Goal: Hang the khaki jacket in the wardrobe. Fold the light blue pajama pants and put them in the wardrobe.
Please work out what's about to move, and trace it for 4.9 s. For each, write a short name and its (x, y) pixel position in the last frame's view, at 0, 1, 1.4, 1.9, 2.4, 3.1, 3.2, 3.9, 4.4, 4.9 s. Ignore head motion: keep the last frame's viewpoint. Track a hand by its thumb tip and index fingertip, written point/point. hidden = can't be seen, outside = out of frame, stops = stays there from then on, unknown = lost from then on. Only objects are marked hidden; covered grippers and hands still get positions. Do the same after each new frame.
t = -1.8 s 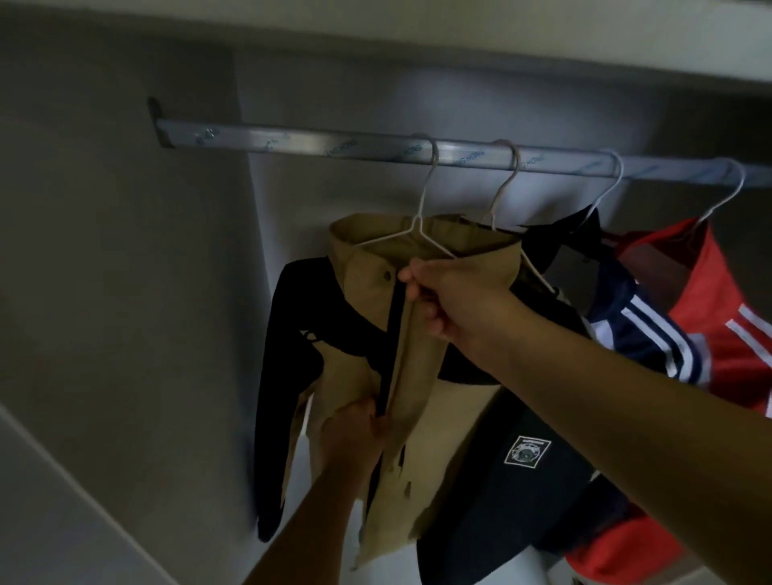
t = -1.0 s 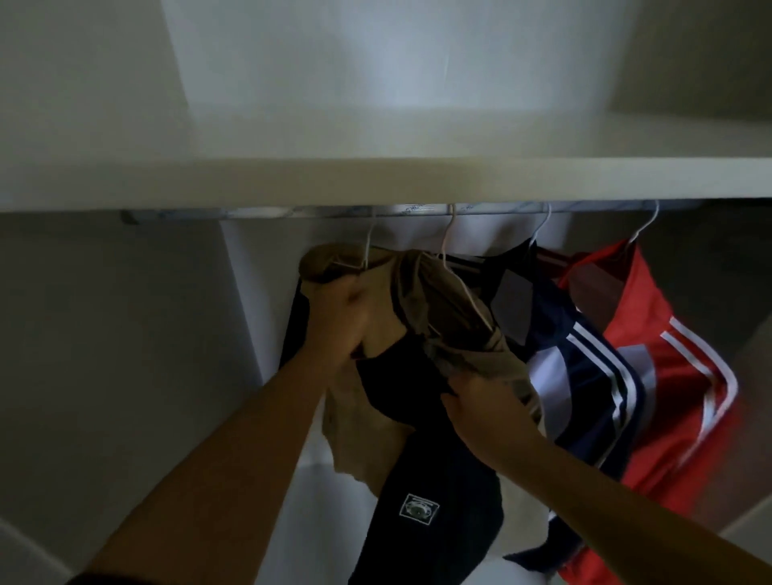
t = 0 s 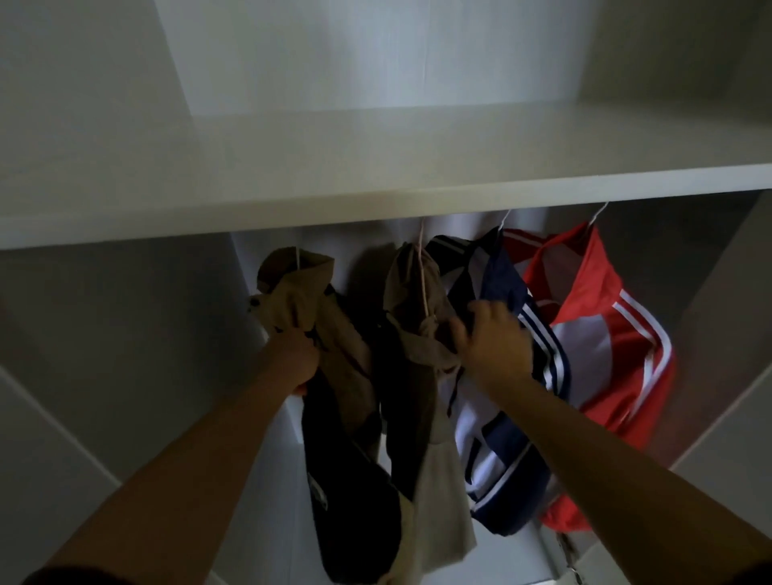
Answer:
khaki jacket with black sleeves: (335, 404) (349, 413) (349, 413) hidden hidden hidden hidden hidden hidden hidden
navy jacket with white stripes: (501, 392) (521, 438) (521, 438) (521, 438) hidden hidden hidden hidden hidden hidden
left hand: (311, 341)/(307, 346) (397, 468)/(391, 443) outside unknown
right hand: (459, 318)/(477, 306) (610, 482)/(601, 443) outside unknown

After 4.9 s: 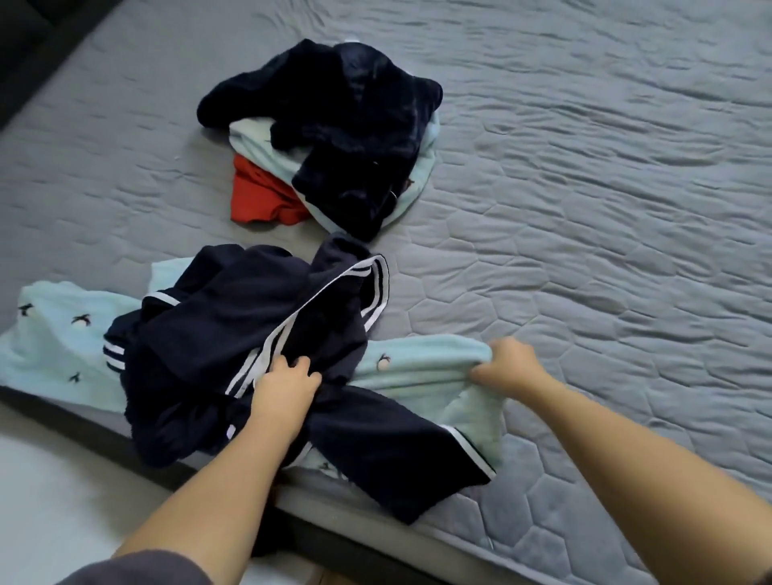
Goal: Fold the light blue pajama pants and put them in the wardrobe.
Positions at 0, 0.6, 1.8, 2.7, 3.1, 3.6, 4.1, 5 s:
light blue pajama pants: (404, 380) (441, 296) hidden hidden hidden hidden hidden hidden
navy track pants with white stripes: (265, 356) (261, 333) hidden hidden hidden hidden hidden hidden
left hand: (289, 391)/(306, 372) (202, 341)/(216, 310) unknown
right hand: (474, 371)/(478, 369) (625, 162)/(642, 167) unknown

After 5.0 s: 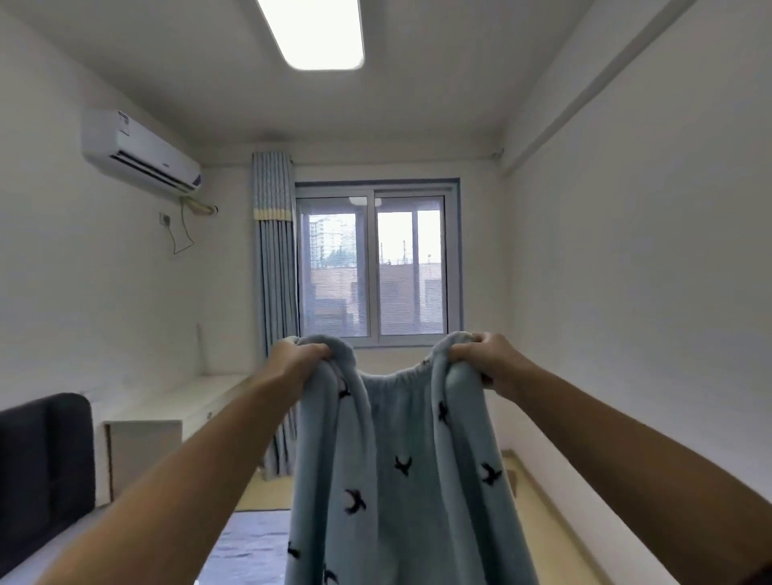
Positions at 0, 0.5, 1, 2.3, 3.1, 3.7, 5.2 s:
light blue pajama pants: (398, 482) (395, 509) (405, 522) (421, 532) (378, 531) (436, 543) (428, 527)
left hand: (326, 355)/(326, 352) (385, 397)/(398, 385) (382, 451)/(381, 430) (347, 446)/(364, 421) (305, 424)/(296, 418) (380, 464)/(384, 449) (330, 382)/(323, 386)
right hand: (443, 357)/(446, 346) (392, 384)/(397, 382) (429, 416)/(429, 399) (467, 440)/(442, 421) (459, 436)/(467, 433) (492, 432)/(490, 429) (467, 379)/(480, 379)

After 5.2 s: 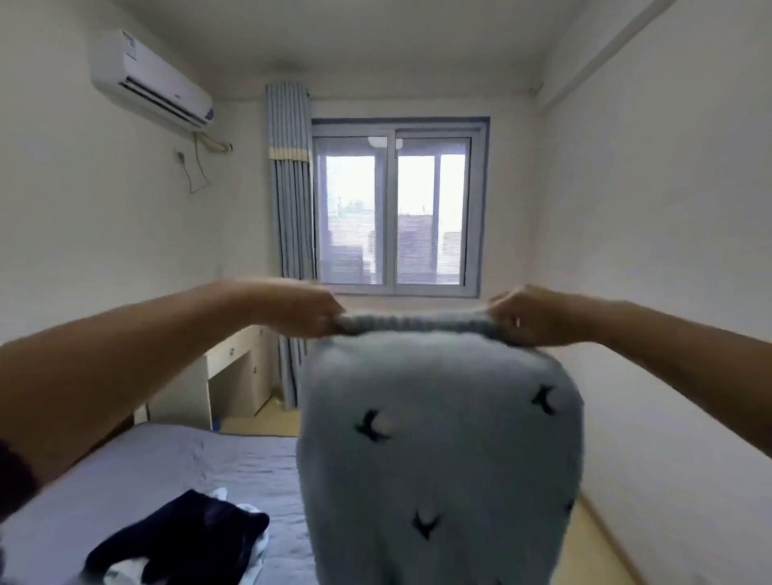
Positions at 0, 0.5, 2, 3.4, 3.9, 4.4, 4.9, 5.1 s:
light blue pajama pants: (437, 458) (423, 444) (454, 347) outside outside outside outside outside
left hand: (344, 317)/(337, 321) (357, 312)/(338, 320) (351, 187)/(337, 217) outside outside outside outside outside
right hand: (488, 321)/(501, 322) (489, 311)/(500, 318) (548, 168)/(565, 199) outside outside outside outside outside

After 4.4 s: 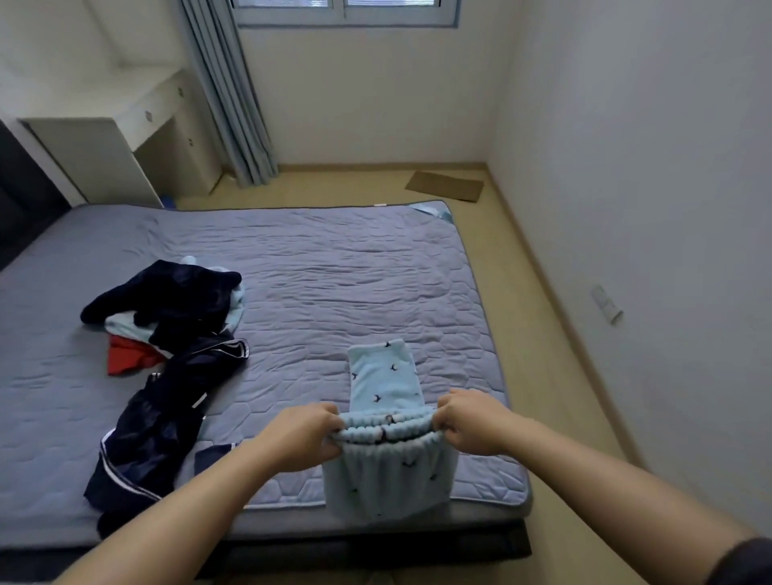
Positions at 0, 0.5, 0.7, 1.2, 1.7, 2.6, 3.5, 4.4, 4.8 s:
light blue pajama pants: (388, 446) (380, 371) (380, 371) (385, 414) (390, 448) (383, 385) (382, 397) (375, 421) outside
left hand: (340, 438)/(330, 432) (345, 365)/(343, 353) (347, 417)/(345, 407) (362, 490)/(354, 485) (361, 527)/(359, 521) (349, 379)/(337, 367) (359, 398)/(340, 391) (318, 442)/(335, 446) outside
right hand: (441, 420)/(435, 426) (416, 364)/(413, 355) (425, 412)/(427, 408) (421, 474)/(423, 472) (437, 514)/(441, 511) (419, 376)/(429, 368) (404, 406)/(424, 393) (414, 409)/(402, 421) (374, 514)/(361, 536)

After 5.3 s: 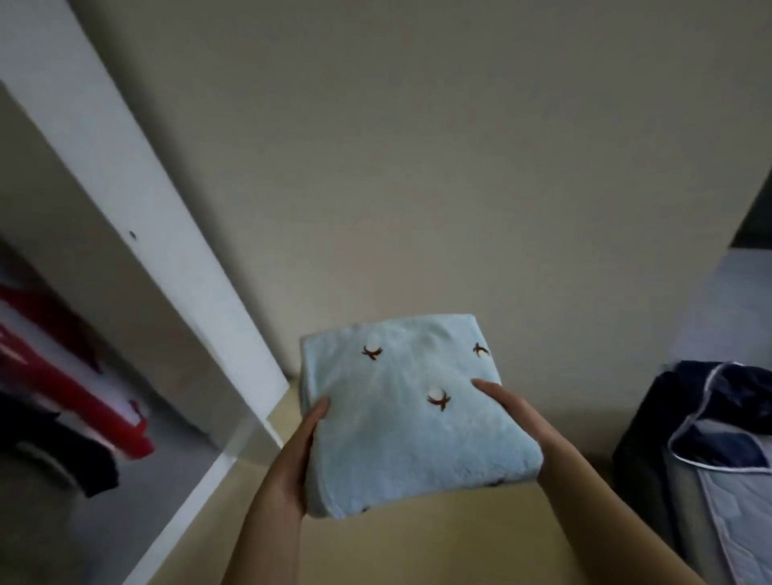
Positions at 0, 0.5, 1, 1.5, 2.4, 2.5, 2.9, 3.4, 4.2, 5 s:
light blue pajama pants: (410, 416) outside outside outside outside outside outside outside outside hidden
left hand: (344, 401)/(369, 421) outside outside outside outside outside outside outside outside (193, 237)/(192, 238)
right hand: (481, 387)/(457, 399) (45, 430)/(65, 438) outside outside outside outside outside outside outside (229, 254)/(214, 231)

